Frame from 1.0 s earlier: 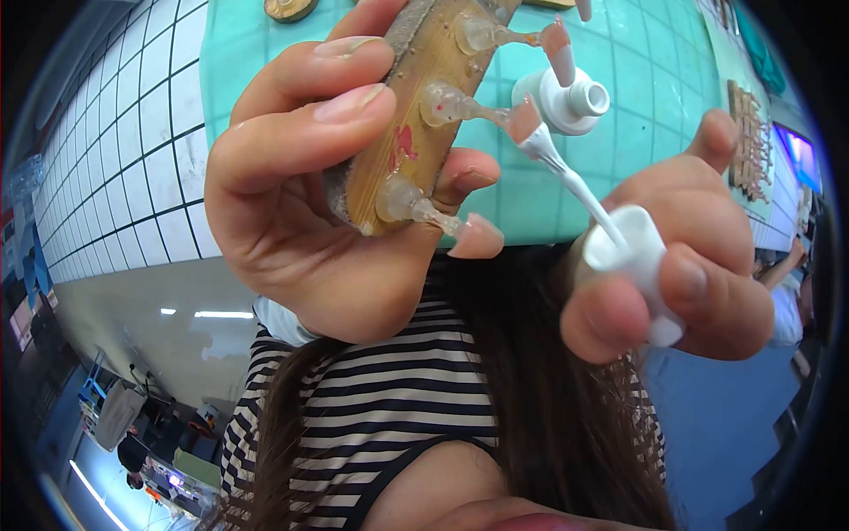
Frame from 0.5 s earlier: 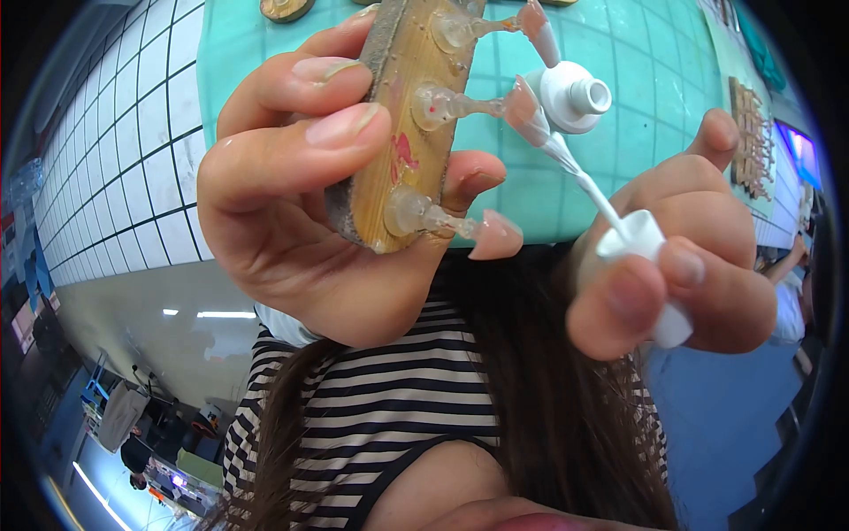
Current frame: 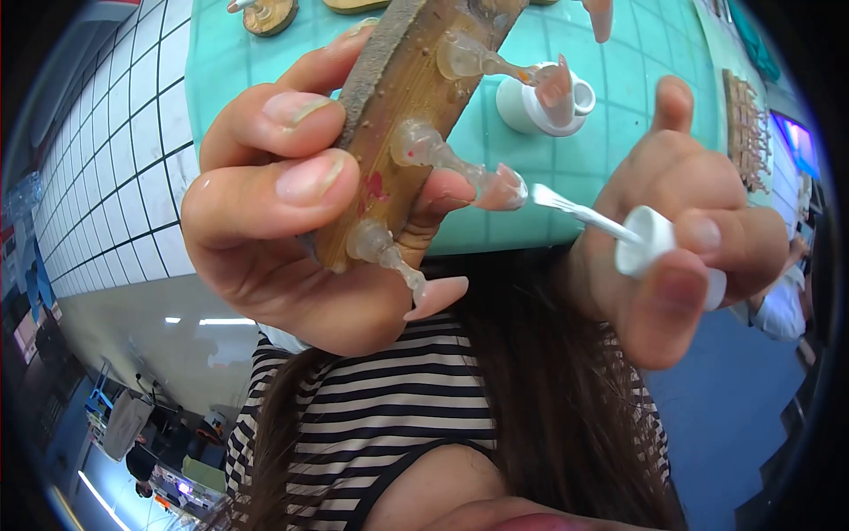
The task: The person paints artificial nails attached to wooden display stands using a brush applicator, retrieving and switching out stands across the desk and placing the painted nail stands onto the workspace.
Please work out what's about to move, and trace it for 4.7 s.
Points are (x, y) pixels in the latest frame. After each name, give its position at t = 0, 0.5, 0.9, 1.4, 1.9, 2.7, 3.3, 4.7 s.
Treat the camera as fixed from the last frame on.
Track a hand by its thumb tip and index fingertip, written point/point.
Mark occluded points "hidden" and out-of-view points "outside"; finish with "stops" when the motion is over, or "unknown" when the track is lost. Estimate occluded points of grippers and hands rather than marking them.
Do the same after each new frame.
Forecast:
wooden nail display stand: (427, 80) (428, 81) (430, 81) (407, 84) (392, 88) (400, 92) (403, 97) (414, 105)
white nail polish brush cap: (639, 240) (653, 265) (649, 268) (620, 328) (576, 320) (628, 276) (594, 282) (602, 300)
left hand: (453, 210)/(312, 173) (450, 213)/(309, 176) (396, 200)/(227, 197) (375, 174)/(243, 162) (379, 191)/(232, 168) (427, 181)/(296, 180) (473, 221)/(326, 182) (260, 223)/(248, 144)
right hand: (663, 280)/(685, 206) (696, 319)/(730, 263) (678, 318)/(719, 278) (632, 400)/(668, 340) (583, 415)/(634, 342) (686, 352)/(691, 267) (638, 353)/(643, 281) (650, 349)/(657, 300)

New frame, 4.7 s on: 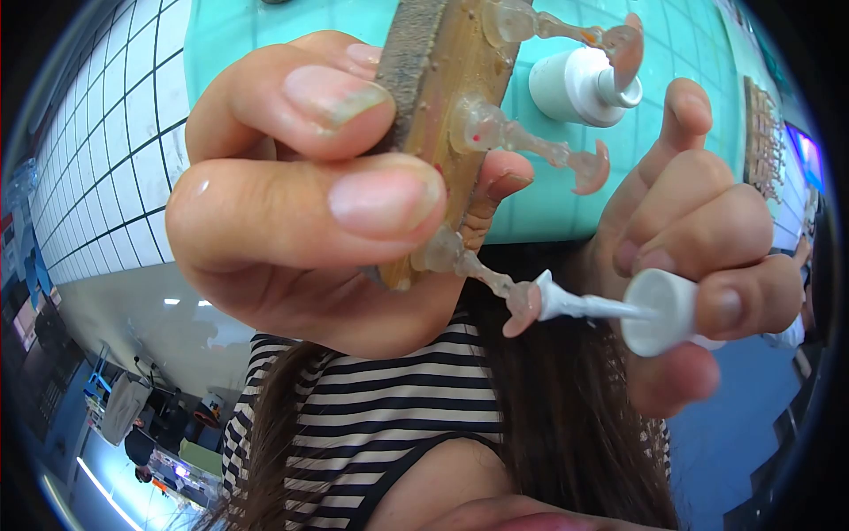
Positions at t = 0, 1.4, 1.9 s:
wooden nail display stand: (458, 73) (140, 9) (114, 11)
white nail polish brush cap: (650, 313) (692, 309) (685, 283)
left hand: (260, 208)/(247, 110) (123, 155)/(58, 135) unknown
right hand: (692, 369)/(707, 319) (722, 290)/(741, 309) (702, 252)/(723, 288)

